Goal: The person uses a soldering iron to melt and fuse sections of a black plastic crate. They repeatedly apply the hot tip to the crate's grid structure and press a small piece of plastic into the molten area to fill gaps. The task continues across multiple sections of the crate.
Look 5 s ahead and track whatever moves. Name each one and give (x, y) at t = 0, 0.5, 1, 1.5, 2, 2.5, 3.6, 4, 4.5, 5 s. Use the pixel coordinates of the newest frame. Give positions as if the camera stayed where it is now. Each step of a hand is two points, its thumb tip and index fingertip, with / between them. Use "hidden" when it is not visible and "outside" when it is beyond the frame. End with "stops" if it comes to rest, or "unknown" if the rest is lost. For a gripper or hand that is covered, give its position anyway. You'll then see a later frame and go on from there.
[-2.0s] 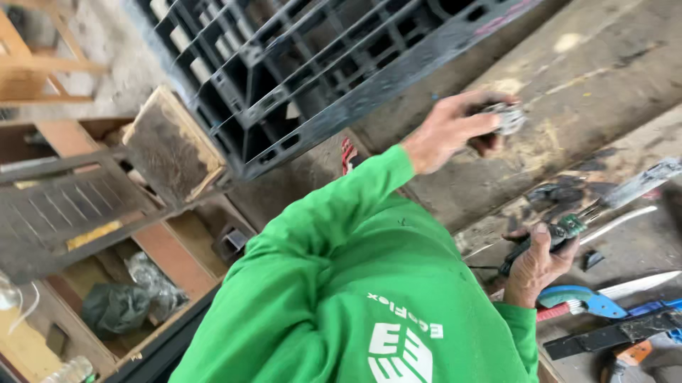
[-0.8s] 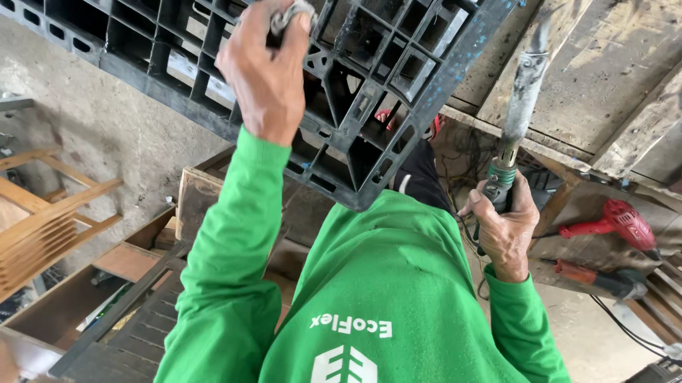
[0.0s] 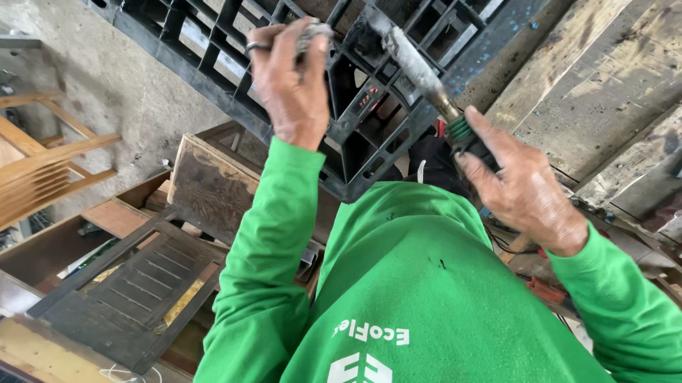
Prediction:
soldering iron with green and black handle: (448, 111) (425, 97) (434, 95) (428, 102) (433, 93) (440, 76) (436, 109) (407, 127) (401, 130) (408, 144)
small crumpled grey wad: (313, 37) (328, 36) outside outside outside outside outside outside outside outside
left hand: (323, 37)/(314, 26) (334, 38)/(329, 25) outside outside outside outside (330, 4)/outside outside outside outside
right hand: (458, 161)/(471, 111) (440, 151)/(444, 96) (443, 154)/(453, 97) (441, 155)/(448, 103) (444, 148)/(445, 89) (458, 126)/(461, 75) (462, 142)/(450, 116) (434, 162)/(411, 138) (423, 167)/(397, 144) (435, 174)/(411, 155)

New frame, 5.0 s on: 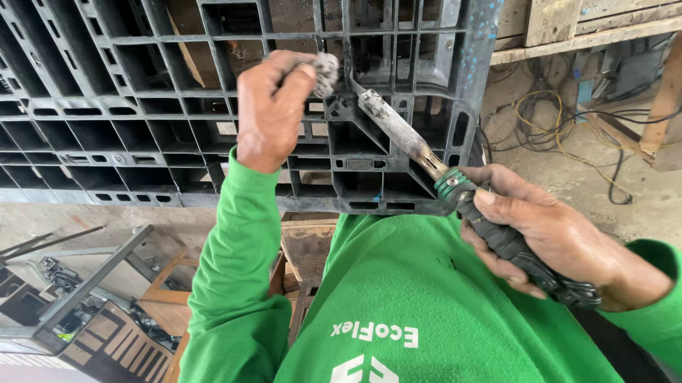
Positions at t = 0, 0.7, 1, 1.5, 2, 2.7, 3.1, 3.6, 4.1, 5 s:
soldering iron with green and black handle: (443, 174) (426, 187) (422, 184) (441, 178) (460, 171) (457, 115) (494, 80) (482, 75) (475, 6) outside
small crumpled grey wad: (324, 73) (287, 76) (289, 79) (288, 77) (290, 73) (296, 78) (297, 77) (306, 66) (298, 83) hidden
left hand: (304, 65)/(319, 63) (277, 82)/(275, 71) (280, 85)/(277, 73) (282, 80)/(278, 72) (285, 79)/(277, 69) (295, 80)/(287, 74) (297, 82)/(289, 76) (300, 68)/(297, 71) (292, 76)/(291, 80) (306, 64)/(306, 77)
right hand: (484, 194)/(453, 179) (471, 210)/(436, 197) (468, 202)/(433, 199) (484, 202)/(472, 222) (495, 230)/(483, 164) (507, 171)/(470, 116) (516, 105)/(520, 51) (576, 100)/(486, 79) (597, 17)/outside outside

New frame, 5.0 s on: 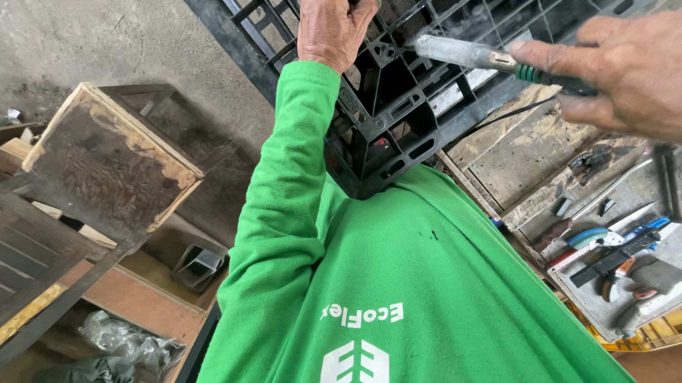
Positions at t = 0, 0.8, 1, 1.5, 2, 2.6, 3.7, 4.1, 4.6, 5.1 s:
soldering iron with green and black handle: (511, 66) (510, 45) (496, 54) (484, 121) (434, 133) (439, 131) (469, 114) (450, 124) (477, 105) (508, 103)
small crumpled grey wad: hidden hidden outside outside outside outside outside outside (366, 2) (378, 9)
left hand: outside/(357, 5) outside outside outside outside outside outside outside outside outside
right hand: (568, 115)/(539, 56) (564, 88)/(530, 33) (552, 101)/(520, 43) (495, 173)/(488, 135) (454, 167)/(432, 164) (457, 169)/(433, 143) (492, 146)/(460, 133) (461, 165)/(452, 135) (497, 151)/(488, 107) (541, 160)/(525, 115)

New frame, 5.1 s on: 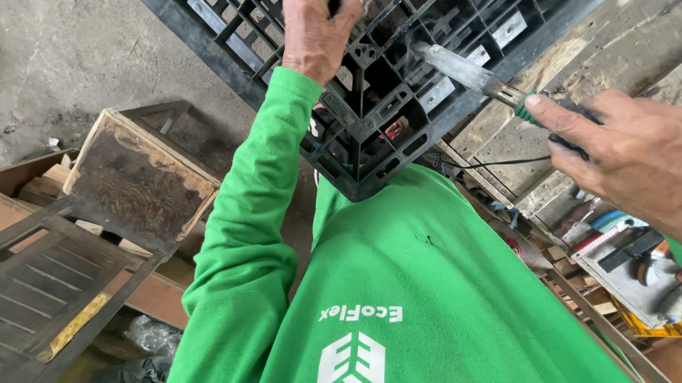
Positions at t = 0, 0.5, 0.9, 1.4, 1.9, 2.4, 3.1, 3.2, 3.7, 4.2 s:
soldering iron with green and black handle: (509, 98) (498, 80) (513, 54) (533, 47) (523, 49) (514, 56) (505, 57) (504, 57) (497, 61) (495, 63)
small crumpled grey wad: (360, 10) (412, 19) (413, 23) (414, 24) (417, 19) stops
left hand: outside (412, 23)/(402, 14) (408, 23)/(408, 28) (412, 24)/(406, 24) (404, 25)/(398, 24) (407, 26)/(403, 26) (406, 21)/(414, 18) (406, 21)/(414, 18) (405, 19)/(403, 22) (404, 19)/(402, 22)
right hand: (552, 157)/(529, 110) (554, 130)/(518, 84) (580, 99)/(542, 47) (592, 90)/(556, 37) (582, 101)/(548, 52) (582, 100)/(547, 51) (568, 104)/(529, 58) (569, 109)/(530, 63) (565, 112)/(518, 66) (559, 116)/(522, 68)

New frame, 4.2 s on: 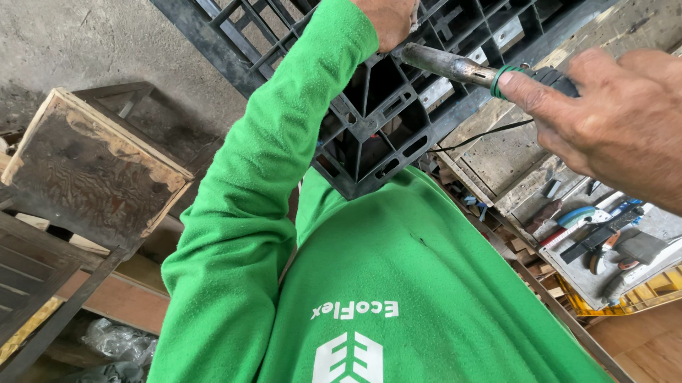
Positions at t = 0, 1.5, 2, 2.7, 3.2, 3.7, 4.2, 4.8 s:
soldering iron with green and black handle: (490, 78) (500, 145) (480, 148) (442, 156) (456, 159) (469, 133) (463, 128) (441, 125)
small crumpled grey wad: (413, 21) hidden hidden outside (290, 2) (292, 2) outside outside
right hand: (544, 134)/(515, 86) (523, 183)/(509, 149) (499, 200)/(487, 161) (464, 201)/(452, 164) (447, 219)/(466, 173) (484, 194)/(473, 153) (490, 178)/(473, 146) (477, 162)/(452, 132)

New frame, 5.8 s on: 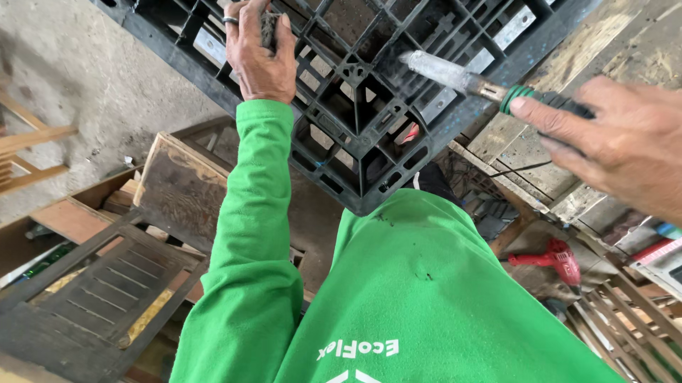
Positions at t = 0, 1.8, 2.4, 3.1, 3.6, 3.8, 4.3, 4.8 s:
soldering iron with green and black handle: (499, 95) (448, 133) (469, 160) (482, 174) (494, 188) (488, 179) (481, 156) (451, 143)
small crumpled grey wad: (269, 29) (276, 38) (253, 80) (229, 88) (288, 113) (306, 124) (309, 135) hidden
left hand: (284, 18)/outside (286, 22)/(276, 12) (230, 57)/(221, 38) (234, 98)/(216, 62) (276, 96)/(282, 98) (299, 111)/(309, 108) (323, 131)/(326, 121) (339, 140)/(337, 128)
right hand: (553, 152)/(518, 110) (487, 164)/(475, 132) (458, 220)/(447, 176) (450, 230)/(455, 197) (454, 233)/(469, 199) (450, 223)/(464, 192) (448, 204)/(459, 172) (436, 203)/(441, 174)

